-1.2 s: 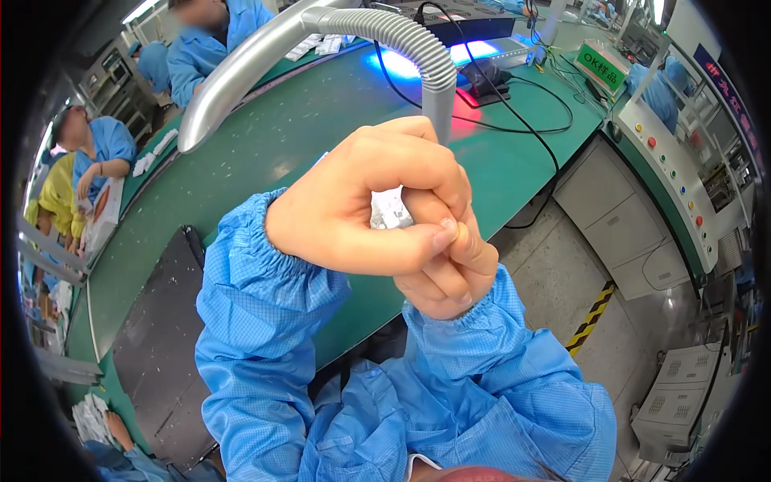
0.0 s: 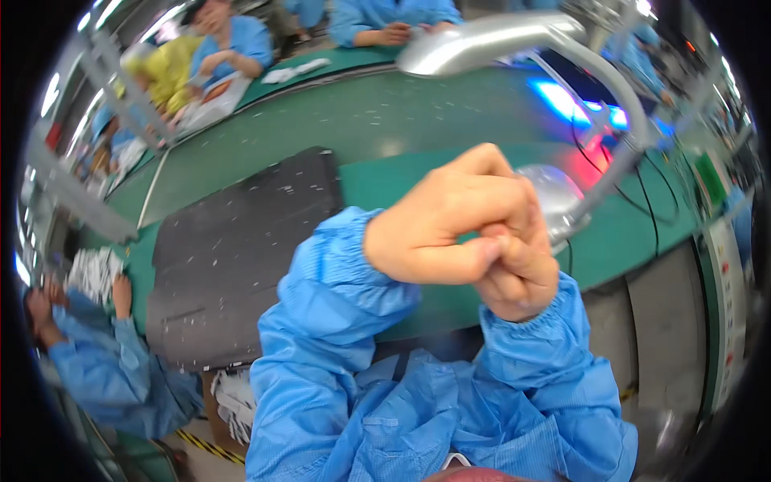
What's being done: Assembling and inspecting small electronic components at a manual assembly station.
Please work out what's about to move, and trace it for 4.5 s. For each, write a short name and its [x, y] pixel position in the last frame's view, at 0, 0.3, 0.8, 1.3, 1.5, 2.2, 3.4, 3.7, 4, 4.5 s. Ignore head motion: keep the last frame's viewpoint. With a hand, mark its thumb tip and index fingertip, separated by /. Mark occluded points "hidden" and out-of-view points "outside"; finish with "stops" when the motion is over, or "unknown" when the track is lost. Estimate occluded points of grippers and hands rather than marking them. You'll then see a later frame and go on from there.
left hand: [494, 253]/[502, 235] [447, 219]/[449, 198] [411, 159]/[417, 160] [417, 154]/[420, 147] [420, 151]/[416, 150] [427, 153]/[422, 144] [434, 154]/[426, 141] stops
right hand: [504, 247]/[515, 199] [458, 205]/[489, 159] [423, 160]/[446, 131] [429, 143]/[445, 127] [431, 144]/[446, 129] [434, 139]/[447, 127] [446, 136]/[439, 127] [443, 136]/[448, 133] [444, 138]/[449, 134] [447, 137]/[437, 127]

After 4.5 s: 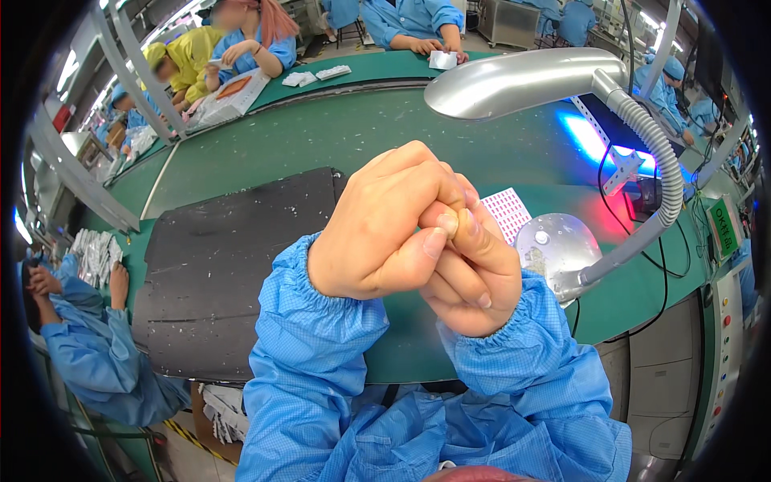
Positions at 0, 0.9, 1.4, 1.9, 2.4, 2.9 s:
left hand: [451, 240]/[445, 211] [442, 242]/[444, 216] [442, 254]/[443, 216] [346, 179]/[394, 151] [423, 226]/[405, 210] [460, 242]/[442, 207]
right hand: [468, 211]/[458, 194] [464, 213]/[452, 197] [466, 216]/[473, 199] [517, 194]/[484, 164] [546, 190]/[508, 169] [556, 214]/[548, 172]

